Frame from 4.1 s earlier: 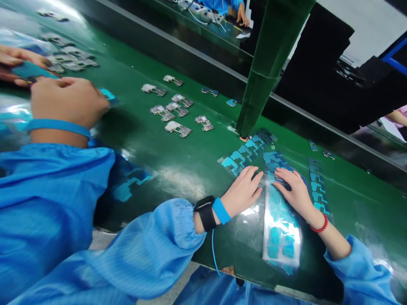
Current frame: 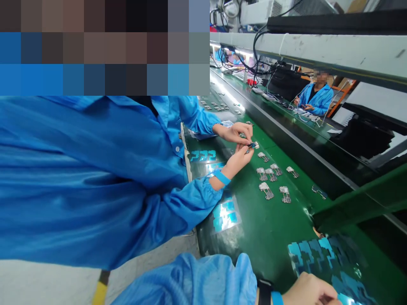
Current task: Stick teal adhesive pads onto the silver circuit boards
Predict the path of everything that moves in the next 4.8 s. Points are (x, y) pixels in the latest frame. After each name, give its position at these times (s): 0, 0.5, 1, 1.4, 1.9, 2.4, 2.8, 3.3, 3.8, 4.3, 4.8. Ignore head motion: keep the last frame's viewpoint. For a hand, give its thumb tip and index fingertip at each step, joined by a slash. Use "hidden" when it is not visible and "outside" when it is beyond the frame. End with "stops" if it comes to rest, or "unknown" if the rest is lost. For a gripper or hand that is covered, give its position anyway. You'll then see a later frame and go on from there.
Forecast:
silver circuit board: (285, 194) (285, 194) (285, 194) (285, 194) (285, 194) (285, 192) (315, 231) outside outside stops
clear sheet of teal pads: (353, 290) (357, 299) outside outside outside outside outside outside hidden hidden hidden
left hand: (262, 150)/(264, 149) outside outside (326, 290)/(339, 292) (304, 226)/(307, 223) (291, 197)/(288, 188) (317, 231)/(314, 221) outside/(359, 302) outside outside outside

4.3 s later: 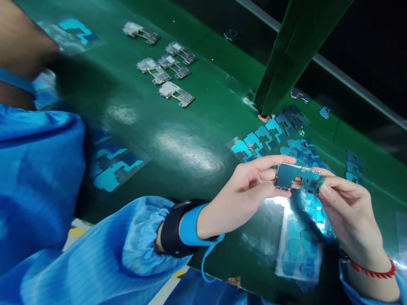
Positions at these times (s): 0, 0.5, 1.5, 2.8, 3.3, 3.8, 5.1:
silver circuit board: (298, 179) (298, 178) (299, 179) (298, 177) (298, 177) (298, 176) (299, 189)
teal adhesive pad: (299, 178) (299, 178) (299, 177) (297, 176) (297, 175) (297, 174) (297, 189)
left hand: (291, 190)/(301, 162) (292, 190)/(301, 163) (288, 182)/(296, 161) (292, 178)/(297, 161) (294, 178)/(297, 161) (293, 176)/(296, 161) (305, 213)/(318, 195)
right hand: (319, 187)/(317, 193) (320, 187)/(317, 191) (317, 187)/(316, 191) (320, 185)/(320, 188) (319, 186)/(322, 186) (321, 186)/(322, 187) (316, 180)/(316, 177)

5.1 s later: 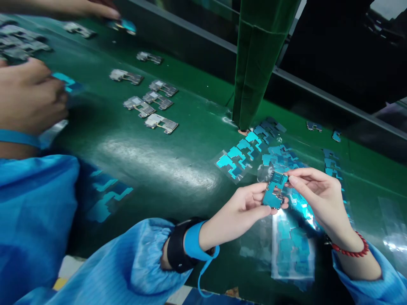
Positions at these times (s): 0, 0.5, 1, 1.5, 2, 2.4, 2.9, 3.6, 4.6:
silver circuit board: (275, 190) (278, 199) (279, 208) (276, 201) (272, 182) (274, 183) (275, 184) (273, 190) (263, 174)
teal adhesive pad: (275, 190) (277, 198) (279, 209) (276, 201) (272, 182) (274, 183) (275, 183) (273, 190) (263, 176)
left hand: (283, 210)/(293, 192) (283, 208)/(285, 218) (292, 223)/(293, 235) (287, 208)/(287, 212) (266, 191)/(280, 181) (269, 196)/(286, 178) (274, 196)/(287, 181) (276, 198)/(284, 199) (275, 189)/(276, 190)
right hand: (289, 180)/(289, 176) (286, 183)/(286, 180) (282, 192)/(281, 190) (285, 190)/(282, 184) (286, 185)/(285, 179) (288, 186)/(284, 180) (287, 186)/(285, 185) (284, 182)/(284, 183) (287, 181)/(280, 185)

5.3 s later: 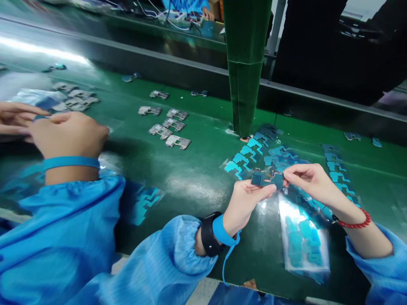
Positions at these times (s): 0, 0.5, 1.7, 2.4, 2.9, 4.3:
silver circuit board: (267, 179) (269, 179) (325, 130) stops
teal adhesive pad: (267, 180) (269, 180) (325, 130) stops
clear strip of teal pads: (249, 152) (249, 152) (255, 146) (253, 158) (253, 154) (254, 152)
left hand: (279, 188)/(275, 184) (279, 187)/(275, 187) (257, 172)/(259, 163) (256, 182)/(254, 172) (256, 181)/(255, 173) (274, 168)/(272, 160)
right hand: (282, 175)/(284, 185) (281, 176)/(283, 185) (307, 164)/(305, 159) (298, 172)/(302, 155) (280, 170)/(277, 166) (307, 161)/(307, 159)

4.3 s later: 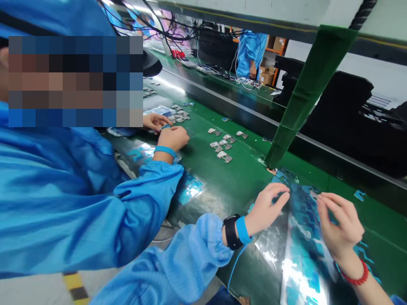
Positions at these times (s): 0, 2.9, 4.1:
silver circuit board: (242, 135) (288, 191) (282, 193)
left hand: (291, 197)/(290, 192) (285, 197)/(288, 189) (286, 212)/(291, 199)

